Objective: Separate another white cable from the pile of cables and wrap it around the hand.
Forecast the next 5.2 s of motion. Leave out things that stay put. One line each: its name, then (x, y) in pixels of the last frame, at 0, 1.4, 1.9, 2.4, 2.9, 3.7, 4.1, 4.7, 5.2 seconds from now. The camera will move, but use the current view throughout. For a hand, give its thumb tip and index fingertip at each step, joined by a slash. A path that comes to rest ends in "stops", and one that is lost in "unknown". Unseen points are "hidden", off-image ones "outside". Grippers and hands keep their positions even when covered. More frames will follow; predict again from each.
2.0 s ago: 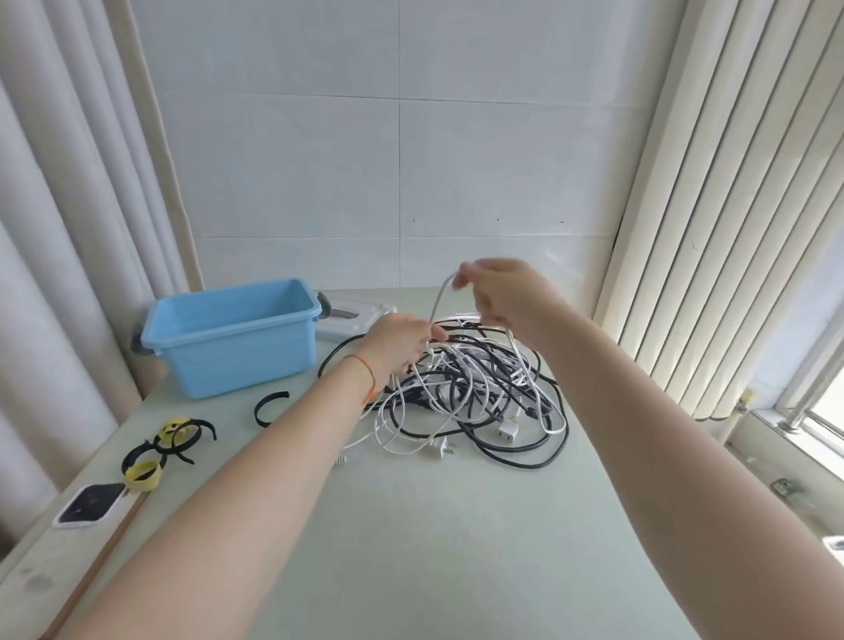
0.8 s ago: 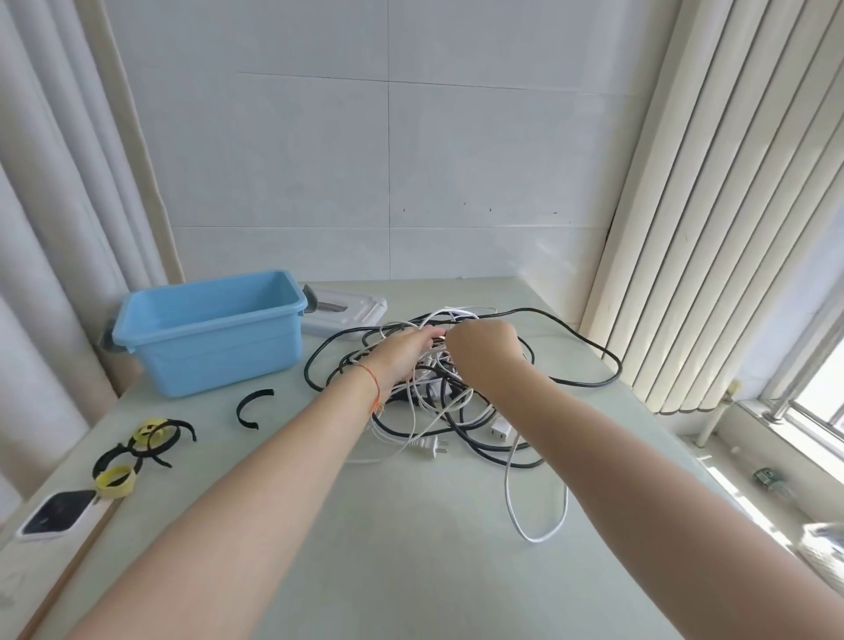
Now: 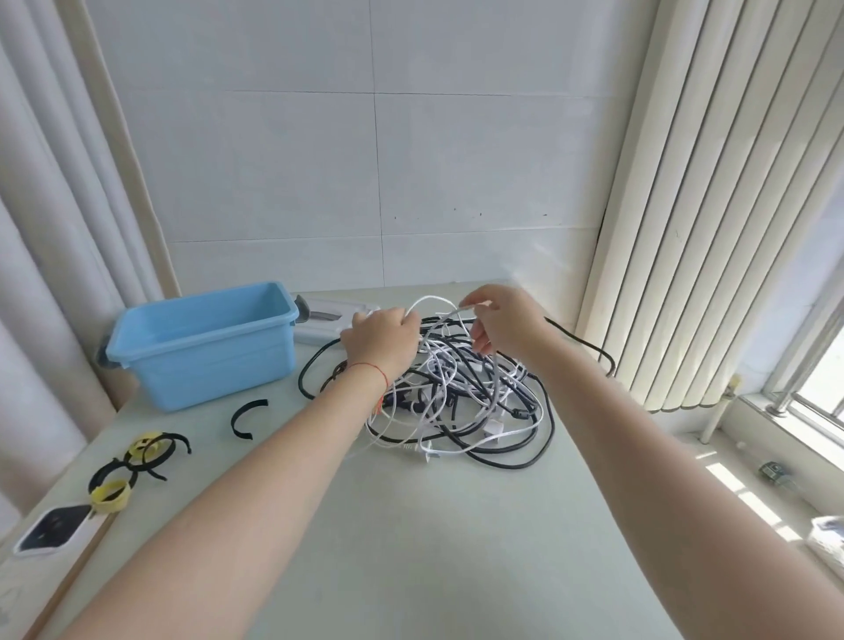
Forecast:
white power cable: (438, 306) (409, 319) (435, 286) (422, 334) (448, 310) (452, 312) (443, 289) (443, 302) (412, 318)
left hand: (405, 309)/(414, 330) (414, 279)/(417, 317) (396, 279)/(388, 317) (413, 328)/(418, 369) (390, 288)/(383, 328) (399, 313)/(401, 349) (435, 285)/(418, 330) (408, 293)/(391, 338) (420, 293)/(413, 325)
right hand: (483, 308)/(465, 311) (419, 317)/(418, 307) (516, 314)/(519, 284) (414, 347)/(420, 379) (573, 277)/(563, 293) (545, 259)/(534, 284) (465, 307)/(449, 305) (505, 306)/(504, 264) (413, 332)/(422, 305)

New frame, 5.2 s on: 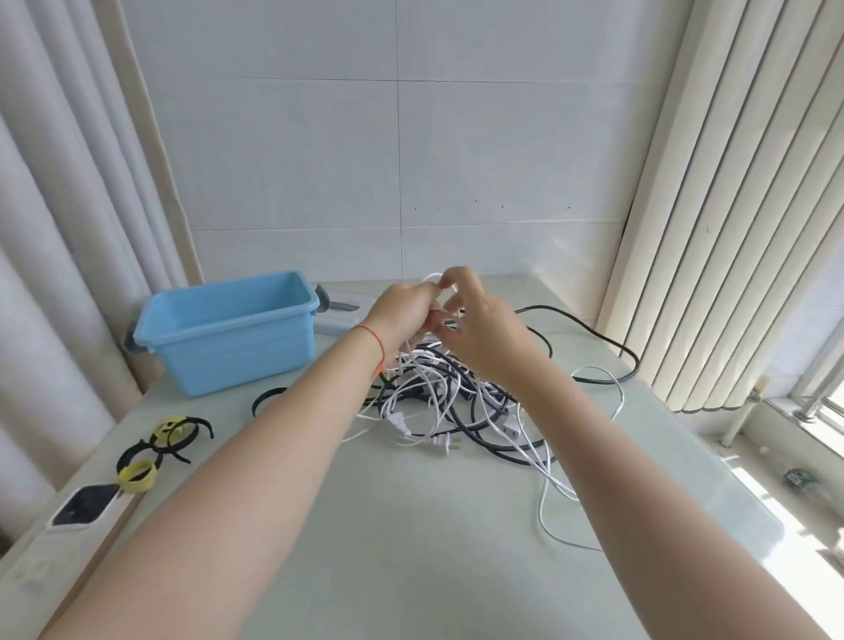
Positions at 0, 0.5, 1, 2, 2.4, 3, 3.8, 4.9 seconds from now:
white power cable: (435, 310) (451, 308) (445, 314) (445, 304) (438, 317) (448, 317) (431, 342) (410, 348)
left hand: (444, 285)/(436, 317) (409, 301)/(402, 333) (399, 308)/(386, 332) (440, 299)/(431, 338) (411, 310)/(396, 348) (412, 310)/(405, 351) (425, 351)/(436, 367) (394, 330)/(406, 320)
right hand: (435, 324)/(446, 297) (587, 307)/(589, 298) (605, 279)/(599, 293) (438, 325)/(439, 352) (550, 300)/(538, 276) (551, 279)/(535, 297) (445, 349)/(441, 370) (451, 371)/(433, 359)

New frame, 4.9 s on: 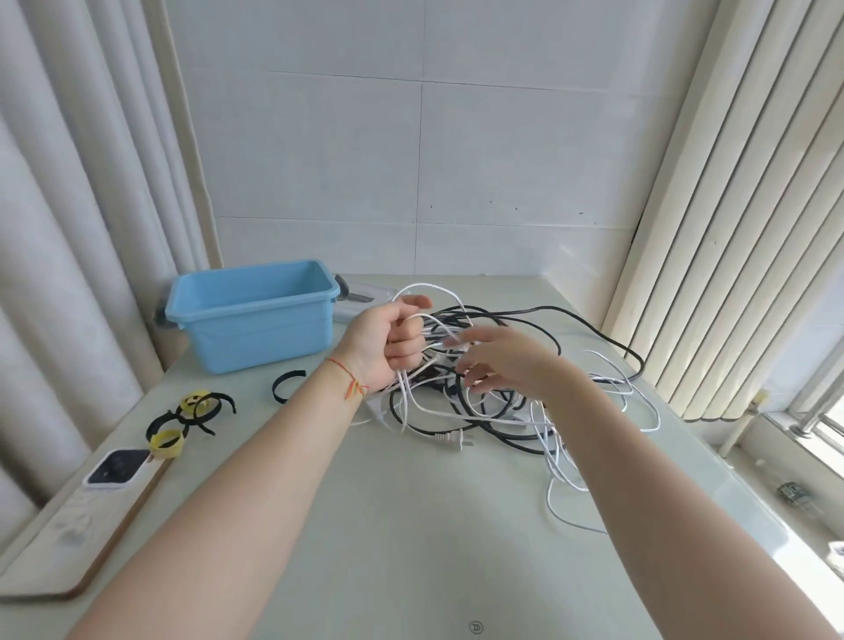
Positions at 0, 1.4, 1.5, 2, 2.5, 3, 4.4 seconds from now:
white power cable: (430, 337) (516, 309) (513, 342) (472, 329) (481, 331) (474, 327) (399, 280)
left hand: (416, 318)/(429, 309) (495, 283)/(499, 297) (512, 294)/(514, 310) (431, 326)/(443, 343) (463, 326)/(481, 339) (457, 322)/(471, 330) (386, 294)/(369, 322)
right hand: (467, 360)/(450, 349) (564, 335)/(562, 327) (532, 318)/(528, 293) (499, 280)/(485, 300) (504, 304)/(495, 318) (512, 274)/(507, 296) (527, 242)/(514, 250)

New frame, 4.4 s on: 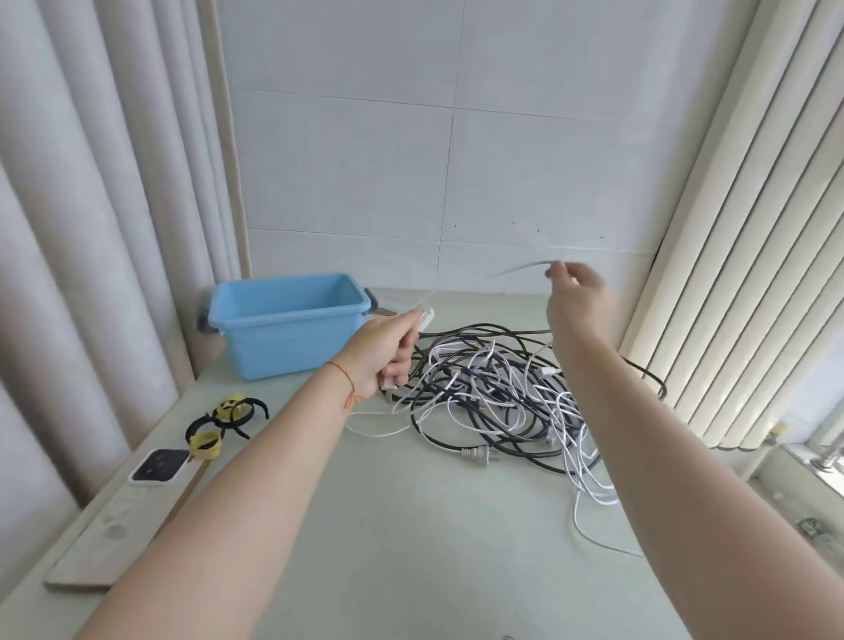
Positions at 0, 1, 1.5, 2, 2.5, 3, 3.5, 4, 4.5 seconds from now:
white power cable: (435, 297) (446, 335) (427, 327) (399, 343) (437, 353) (444, 344) (432, 327) (418, 322) (445, 342)
left hand: (423, 310)/(407, 336) (425, 308)/(408, 334) (401, 299)/(387, 317) (365, 290)/(368, 301) (435, 344)/(436, 363) (434, 324)/(414, 342) (405, 294)/(396, 318) (374, 278)/(392, 310) (436, 307)/(429, 335)
right hand: (559, 266)/(545, 273) (479, 334)/(486, 337) (464, 319)/(472, 335) (459, 361)/(462, 369) (450, 352)/(453, 373) (462, 339)/(463, 344) (449, 328)/(453, 344) (438, 339)/(444, 343) (482, 296)/(477, 308)

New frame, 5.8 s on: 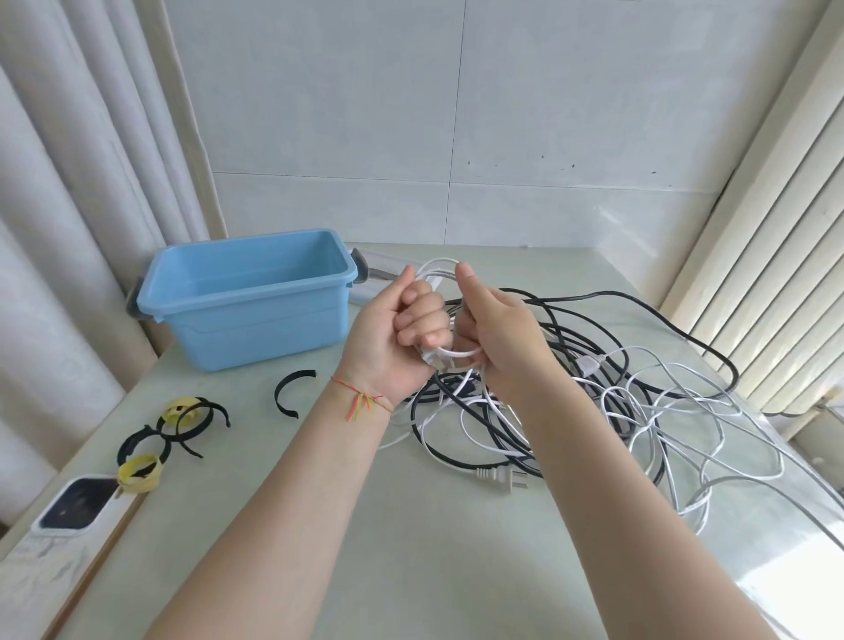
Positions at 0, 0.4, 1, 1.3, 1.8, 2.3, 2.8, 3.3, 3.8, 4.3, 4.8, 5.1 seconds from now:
white power cable: (446, 317) (461, 328) (465, 328) (472, 341) (438, 309) (404, 313) (444, 347) (435, 352) (456, 345) (421, 322) (404, 332) (400, 314)
left hand: (419, 271)/(410, 299) (447, 285)/(436, 313) (440, 283)/(447, 305) (463, 303)/(445, 330) (400, 273)/(401, 286) (381, 253)/(405, 274) (449, 297)/(456, 328) (448, 306)/(452, 339) (488, 342)/(443, 358) (393, 283)/(370, 314) (379, 300)/(378, 311) (378, 259)/(392, 283)
right hand: (459, 269)/(477, 315) (474, 280)/(489, 306) (480, 277)/(470, 304) (514, 258)/(500, 283) (470, 301)/(467, 318) (467, 353)/(469, 361) (469, 351)/(465, 341) (470, 343)/(469, 341) (478, 348)/(480, 337) (517, 313)/(526, 323) (530, 294)/(536, 296) (497, 330)/(486, 336)

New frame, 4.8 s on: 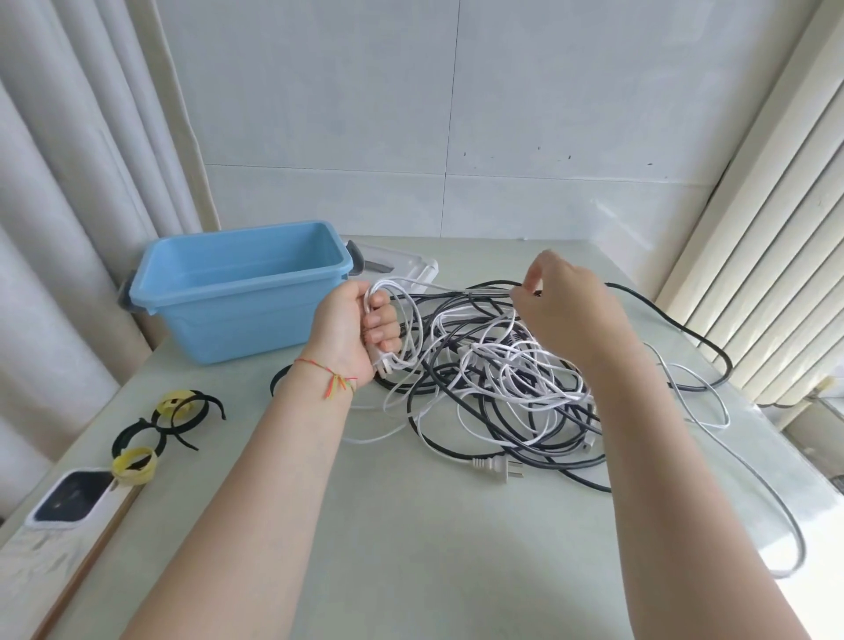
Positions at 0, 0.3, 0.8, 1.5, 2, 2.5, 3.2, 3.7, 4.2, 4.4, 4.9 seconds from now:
white power cable: (400, 323) (396, 305) (418, 288) (435, 305) (413, 278) (420, 295) (423, 294) (419, 336) (436, 374) (442, 371) (398, 320)
left hand: (375, 291)/(373, 302) (373, 250)/(387, 274) (437, 270)/(437, 301) (428, 277)/(412, 312) (400, 245)/(389, 280) (388, 221)/(388, 262) (397, 225)/(410, 269) (427, 253)/(431, 300) (471, 306)/(491, 354) (478, 308)/(468, 369) (344, 262)/(326, 311)
right hand: (526, 284)/(532, 286) (493, 321)/(482, 327) (441, 346)/(445, 328) (496, 328)/(496, 328) (571, 218)/(569, 235) (542, 348)/(556, 383) (499, 319)/(496, 319) (446, 347)/(460, 357) (469, 360)/(458, 348) (459, 357)/(509, 326) (530, 360)/(526, 358)

